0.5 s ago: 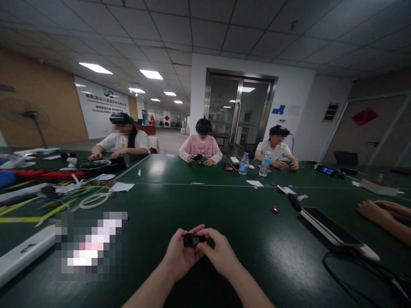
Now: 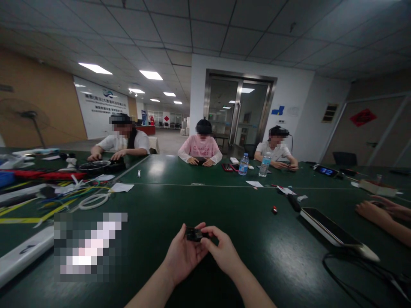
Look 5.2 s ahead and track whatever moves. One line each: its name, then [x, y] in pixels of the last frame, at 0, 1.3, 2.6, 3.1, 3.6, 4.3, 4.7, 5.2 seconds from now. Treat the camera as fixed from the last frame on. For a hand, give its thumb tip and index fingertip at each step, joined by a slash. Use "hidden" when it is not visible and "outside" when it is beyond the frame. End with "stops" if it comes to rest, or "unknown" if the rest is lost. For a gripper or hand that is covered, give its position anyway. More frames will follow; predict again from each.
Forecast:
small black device: [194, 234] [194, 236] [199, 237] [201, 233] [201, 231] [193, 244] stops
left hand: [190, 224]/[204, 225] [192, 226]/[204, 231] [147, 226]/[145, 216] [144, 216]/[137, 213] [189, 220]/[194, 222] [189, 229]/[202, 235] [190, 231]/[200, 236] [190, 229]/[202, 232]
right hand: [204, 241]/[200, 234] [202, 244]/[197, 236] [205, 242]/[204, 228] [207, 240]/[206, 227] [206, 239]/[205, 226] [202, 253]/[197, 238] [201, 255]/[195, 241] [200, 253]/[197, 243]

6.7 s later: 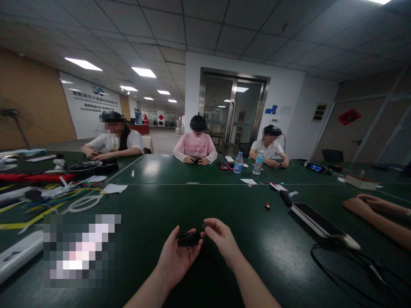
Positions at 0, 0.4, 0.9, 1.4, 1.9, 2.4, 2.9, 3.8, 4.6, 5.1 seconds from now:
tiny metal clip: [204, 226] [213, 223] [213, 222] [202, 230] hidden hidden hidden hidden hidden hidden
left hand: [183, 227]/[194, 230] [182, 228]/[193, 229] [182, 227]/[193, 229] [184, 227]/[195, 230] [184, 228]/[194, 231] [184, 228]/[195, 230] [188, 228]/[197, 230] [194, 245]/[194, 230] stops
right hand: [205, 228]/[204, 222] [215, 221]/[211, 218] [214, 222]/[212, 217] [202, 232]/[201, 226] [195, 249]/[190, 240] [196, 252]/[190, 237] [199, 245]/[194, 229] [198, 242]/[195, 233] stops

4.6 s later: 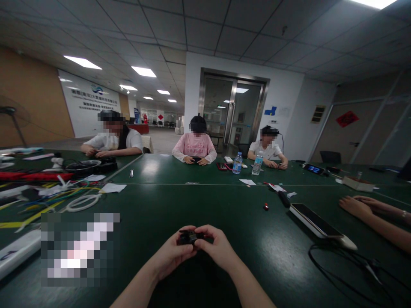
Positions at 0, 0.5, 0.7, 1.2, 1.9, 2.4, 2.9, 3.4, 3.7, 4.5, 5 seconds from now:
tiny metal clip: hidden hidden hidden hidden hidden hidden hidden hidden hidden [204, 225] [212, 220]
left hand: [193, 247]/[194, 229] [193, 245]/[193, 229] [193, 245]/[194, 230] [194, 244]/[194, 231] [193, 244]/[195, 231] [194, 245]/[195, 231] [193, 249]/[196, 231] [181, 223]/[195, 229] [178, 223]/[193, 228] stops
right hand: [196, 244]/[194, 234] [196, 243]/[194, 233] [197, 242]/[194, 232] [196, 242]/[194, 234] [196, 244]/[194, 234] [197, 245]/[193, 234] [197, 248]/[192, 238] [196, 248]/[192, 239] [193, 253]/[189, 243] [204, 229]/[204, 222] [214, 221]/[213, 215]

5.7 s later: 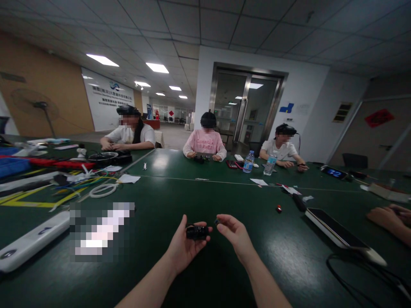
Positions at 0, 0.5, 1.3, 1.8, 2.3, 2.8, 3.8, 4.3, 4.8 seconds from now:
tiny metal clip: [217, 222] [212, 226] [203, 231] [203, 230] [204, 228] [204, 229] hidden hidden hidden
left hand: [190, 216]/[204, 223] [194, 219]/[204, 227] [195, 220]/[209, 226] [194, 220]/[209, 223] [195, 223]/[207, 223] stops
right hand: [217, 226]/[217, 218] [202, 247]/[199, 236] [208, 242]/[205, 221] [209, 238]/[207, 219] [210, 236]/[206, 220] [210, 238]/[206, 222] [208, 240]/[203, 230] stops

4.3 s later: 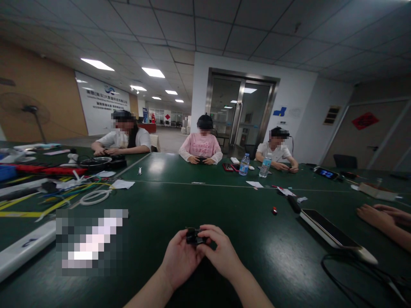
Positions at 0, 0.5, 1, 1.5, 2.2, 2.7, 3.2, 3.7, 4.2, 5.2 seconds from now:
tiny metal clip: hidden hidden hidden [216, 222] [226, 219] [214, 226] hidden hidden hidden hidden
right hand: [202, 247]/[197, 237] [203, 246]/[198, 237] [206, 238]/[202, 229] [217, 226]/[216, 217] [227, 220]/[226, 215] [214, 230]/[212, 221] [201, 247]/[197, 239] [201, 248]/[196, 240] [203, 249]/[195, 235] [204, 246]/[199, 239]

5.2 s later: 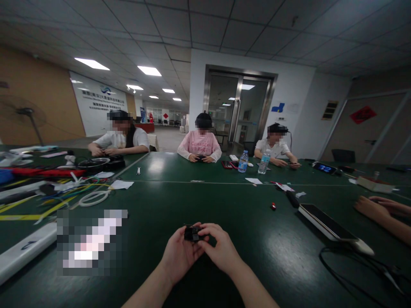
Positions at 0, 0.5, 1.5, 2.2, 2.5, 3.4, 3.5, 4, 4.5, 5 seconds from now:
tiny metal clip: hidden hidden [196, 236] [196, 233] hidden hidden hidden [212, 222] [218, 217] [214, 219]
right hand: [203, 243]/[198, 237] [205, 244]/[197, 234] [203, 244]/[198, 227] [204, 242]/[199, 226] [201, 245]/[195, 231] [202, 241]/[198, 232] [204, 239]/[200, 229] [212, 226]/[212, 218] [219, 219]/[218, 215] [213, 223]/[215, 215]

